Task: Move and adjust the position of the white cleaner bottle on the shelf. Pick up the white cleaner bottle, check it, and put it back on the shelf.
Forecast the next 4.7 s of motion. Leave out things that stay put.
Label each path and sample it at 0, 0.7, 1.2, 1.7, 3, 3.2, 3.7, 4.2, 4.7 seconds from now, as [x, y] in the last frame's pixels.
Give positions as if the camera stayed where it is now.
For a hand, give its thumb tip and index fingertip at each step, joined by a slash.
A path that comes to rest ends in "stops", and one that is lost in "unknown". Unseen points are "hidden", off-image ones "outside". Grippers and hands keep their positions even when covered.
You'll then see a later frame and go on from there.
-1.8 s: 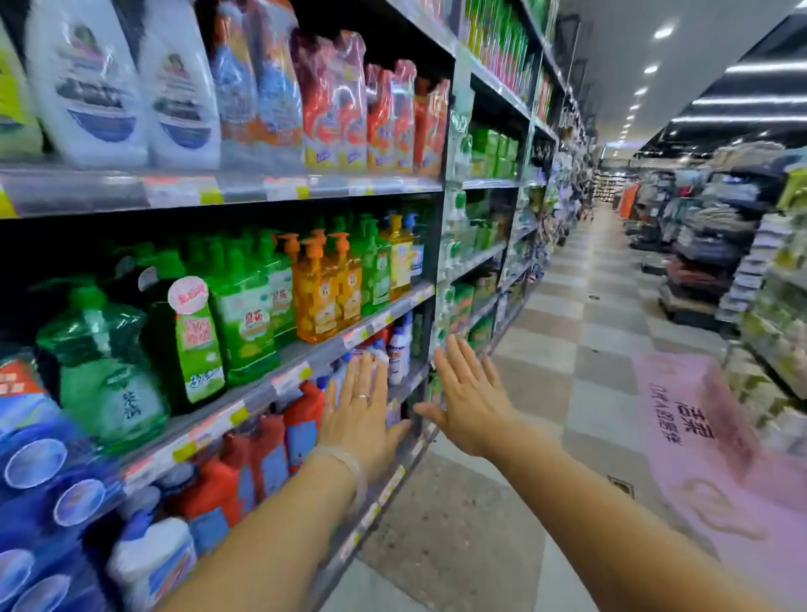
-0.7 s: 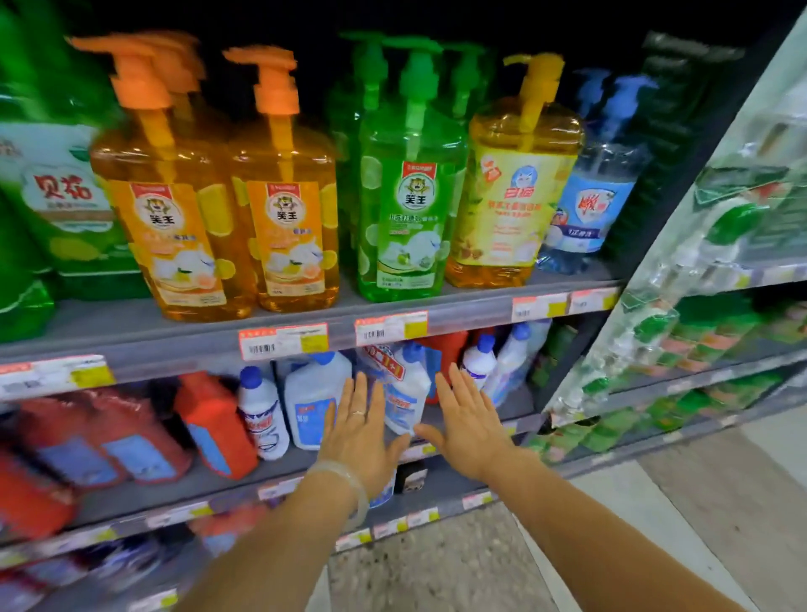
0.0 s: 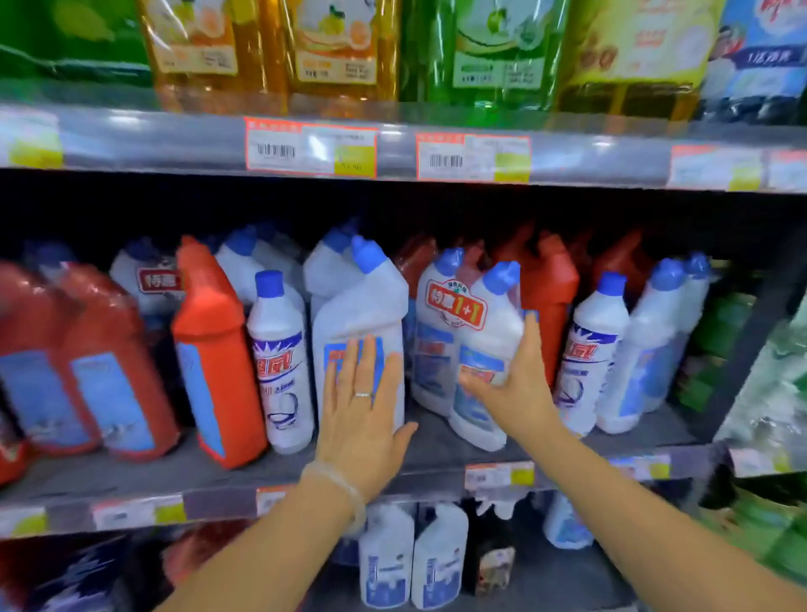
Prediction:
slim white cleaner bottle with blue cap: [590, 356] [590, 356] [590, 356] [590, 356] [557, 361] [528, 346] [403, 360] [227, 389] [109, 371]
left hand: [410, 439]/[394, 356] [412, 466]/[373, 384] [396, 438]/[354, 367] [394, 435]/[349, 363] [535, 442]/[497, 366] [562, 435]/[507, 354] [450, 428]/[411, 383] [268, 457]/[229, 413] [117, 436]/[70, 403]
right hand: [458, 376]/[517, 312] [460, 391]/[491, 372] [471, 400]/[470, 369] [451, 385]/[455, 362] [538, 359]/[568, 311] [517, 343]/[553, 303] [405, 409]/[414, 353] [203, 438]/[222, 385] [34, 417]/[76, 368]

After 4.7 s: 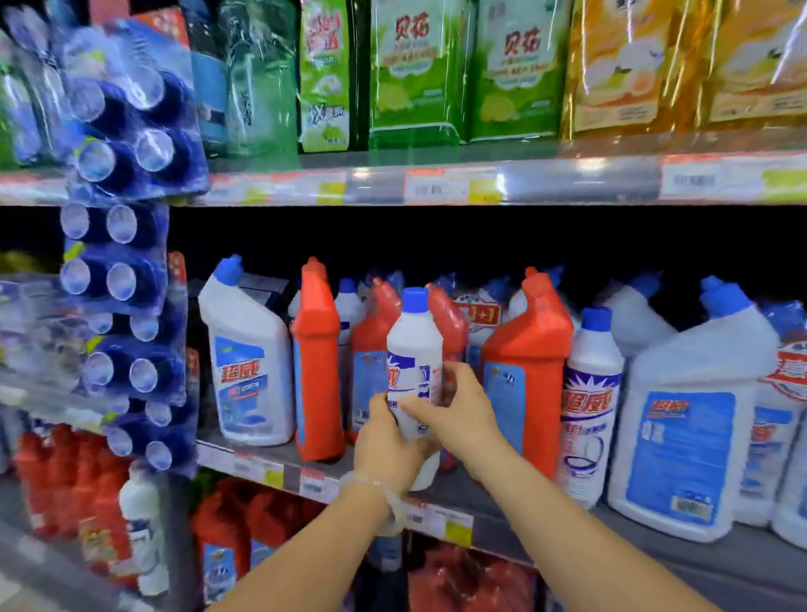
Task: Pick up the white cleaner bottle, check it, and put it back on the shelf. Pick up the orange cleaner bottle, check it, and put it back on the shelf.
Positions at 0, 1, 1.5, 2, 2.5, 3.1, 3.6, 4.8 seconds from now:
slim white cleaner bottle with blue cap: [414, 381] [373, 396] [380, 392] [380, 392] [380, 392] [380, 392] [380, 392] hidden
orange angled-neck cleaner bottle: [318, 366] [318, 366] [312, 349] [306, 364] [295, 372] [323, 364] [727, 436] outside
left hand: [439, 437]/[407, 398] [333, 410]/[311, 376] [331, 396]/[289, 364] [320, 383]/[293, 360] [284, 370]/[279, 353] [301, 368]/[309, 340] [731, 440]/[720, 408] outside
right hand: [400, 401]/[427, 368] [320, 332]/[337, 313] [283, 300]/[326, 289] [273, 298]/[306, 306] [268, 369]/[311, 344] [306, 415]/[348, 346] [730, 512]/[783, 424] outside

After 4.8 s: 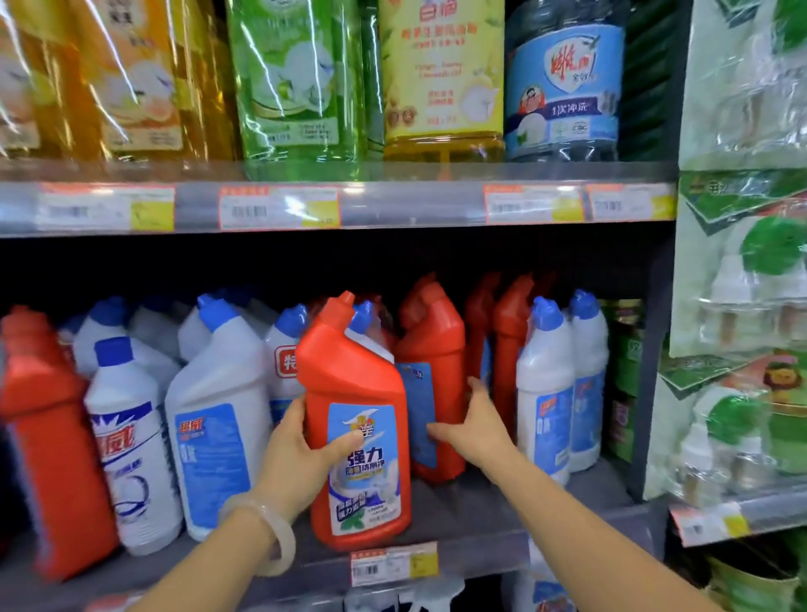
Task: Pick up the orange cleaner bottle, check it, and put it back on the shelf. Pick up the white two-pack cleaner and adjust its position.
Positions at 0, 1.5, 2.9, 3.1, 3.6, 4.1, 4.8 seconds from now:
orange angled-neck cleaner bottle: [357, 429] [358, 425] [394, 421] [435, 412] [451, 394] [455, 395] [458, 390]
orange angled-neck cleaner bottle: [431, 385] [443, 399] [470, 374] [470, 374] hidden hidden hidden
white 1+1 two-pack cleaner: [561, 385] [561, 385] [561, 385] [561, 388] [599, 401] [587, 399] [590, 454]
left hand: [370, 437]/[342, 405] [366, 435]/[339, 394] [404, 490]/[378, 440] [449, 482]/[416, 431] [466, 455]/[423, 418] [489, 507]/[423, 427] [527, 480]/[502, 446]
right hand: [428, 432]/[459, 382] [423, 406]/[482, 329] [488, 435]/[561, 397] [507, 425]/[577, 385] [561, 436]/[615, 411] [554, 434]/[604, 418] [585, 495]/[597, 466]

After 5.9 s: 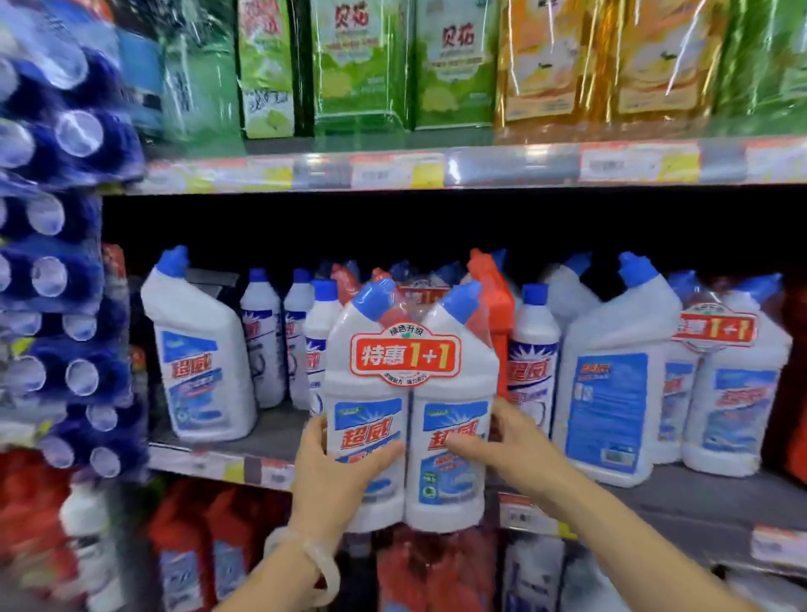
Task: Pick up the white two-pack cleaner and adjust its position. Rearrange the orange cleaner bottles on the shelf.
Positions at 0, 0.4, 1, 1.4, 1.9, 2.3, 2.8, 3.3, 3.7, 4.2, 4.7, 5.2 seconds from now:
slim white cleaner bottle with blue cap: [320, 347] [320, 347] [327, 366] [323, 371] [344, 376] [383, 377] [388, 375] stops
white 1+1 two-pack cleaner: [407, 406] [247, 388] [245, 378] [260, 365] [300, 362] [334, 363] [319, 365] [312, 374] stops
orange angled-neck cleaner bottle: [493, 309] [493, 309] [493, 309] [493, 309] [493, 309] [493, 309] [493, 309] [458, 362] [447, 350] [459, 367] [631, 373] outside
left hand: [399, 453]/[362, 418] [228, 428]/[194, 400] [215, 407]/[180, 387] [234, 395]/[188, 375] [271, 387]/[222, 372] [299, 378]/[268, 362] [330, 398]/[288, 347] [464, 431]/[436, 374] [483, 419]/[437, 390] [470, 434]/[455, 395] [641, 467]/[609, 401] outside
right hand: [443, 439]/[447, 410] [355, 381]/[356, 375] [308, 392]/[351, 356] [302, 347]/[353, 313] [328, 357]/[362, 316] [361, 350]/[397, 309] [363, 360]/[401, 311] [465, 296]/[493, 288] [434, 274]/[461, 309] [454, 427]/[482, 390] [625, 437]/[655, 399] outside

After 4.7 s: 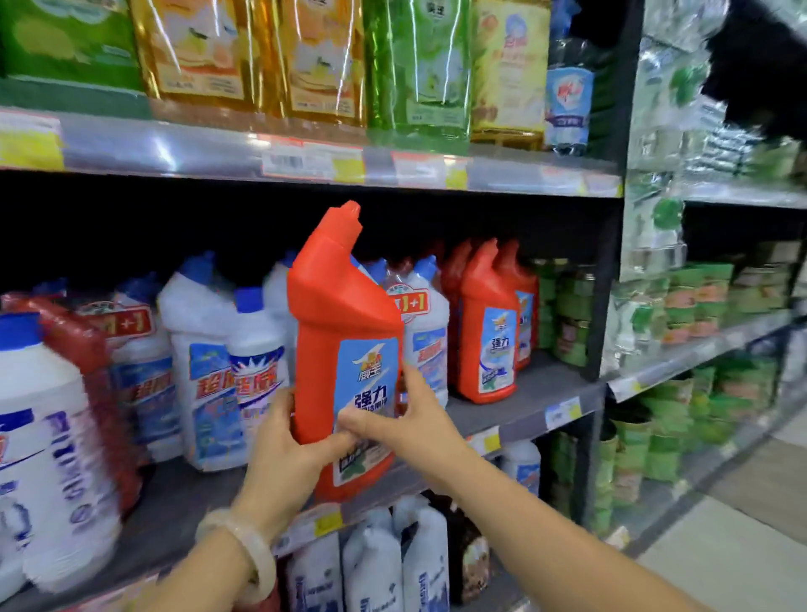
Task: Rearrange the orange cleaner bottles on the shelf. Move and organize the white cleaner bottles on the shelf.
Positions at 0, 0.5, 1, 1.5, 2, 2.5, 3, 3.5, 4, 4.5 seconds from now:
orange angled-neck cleaner bottle: [487, 326] [487, 326] [487, 326] [484, 326] [493, 327] [496, 323] [499, 326] [513, 327] stops
orange angled-neck cleaner bottle: [347, 360] [566, 312] [555, 317] [548, 314] [550, 312] [547, 312] [553, 312] [565, 314] stops
left hand: [365, 445]/[335, 392] [571, 355]/[550, 332] [543, 359]/[524, 337] [519, 360]/[456, 342] [517, 355]/[463, 328] [523, 359]/[482, 335] [523, 368]/[493, 341] [533, 368]/[488, 344] [418, 388]/[413, 369] [384, 392]/[299, 369]
right hand: [352, 421]/[371, 376] [540, 349]/[592, 298] [533, 349]/[574, 305] [524, 362]/[571, 317] [528, 359]/[574, 311] [528, 362]/[571, 312] [535, 363]/[577, 310] [541, 378]/[584, 322] [421, 368]/[436, 329] [413, 383]/[425, 357]

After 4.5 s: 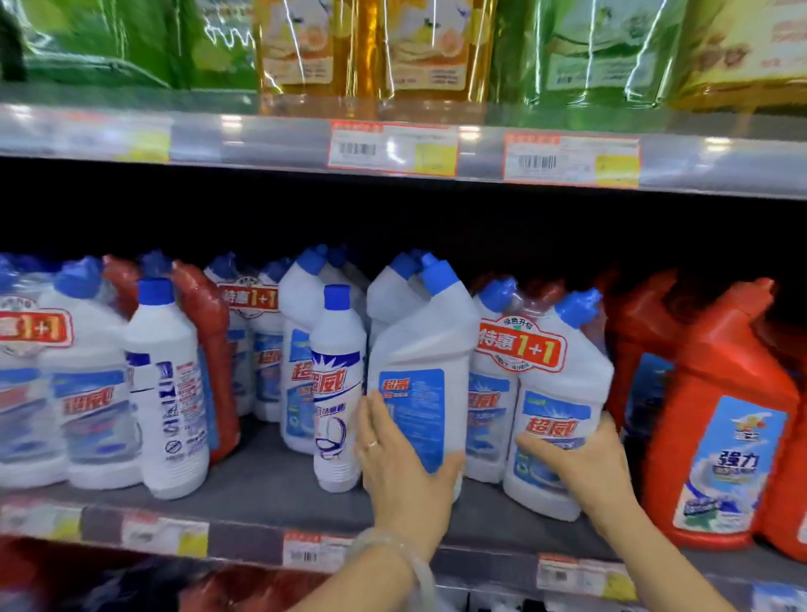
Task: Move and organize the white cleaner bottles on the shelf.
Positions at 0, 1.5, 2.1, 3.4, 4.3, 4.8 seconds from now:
white 1+1 two-pack cleaner: [530, 397] [197, 403] [207, 399] [219, 394] [217, 393] [204, 394]
large white angled-neck cleaner bottle: [422, 385] [422, 385] [421, 390] [432, 402] [414, 383] [413, 376]
left hand: [460, 445]/[370, 384] [195, 463]/[148, 426] [204, 451]/[156, 423] [213, 439]/[172, 413] [208, 441]/[168, 413] [193, 447]/[143, 418]
right hand: [518, 444]/[548, 415] [232, 449]/[246, 393] [397, 415]/[414, 385] [424, 376]/[438, 311] [390, 417]/[448, 369] [289, 354]/[343, 294]

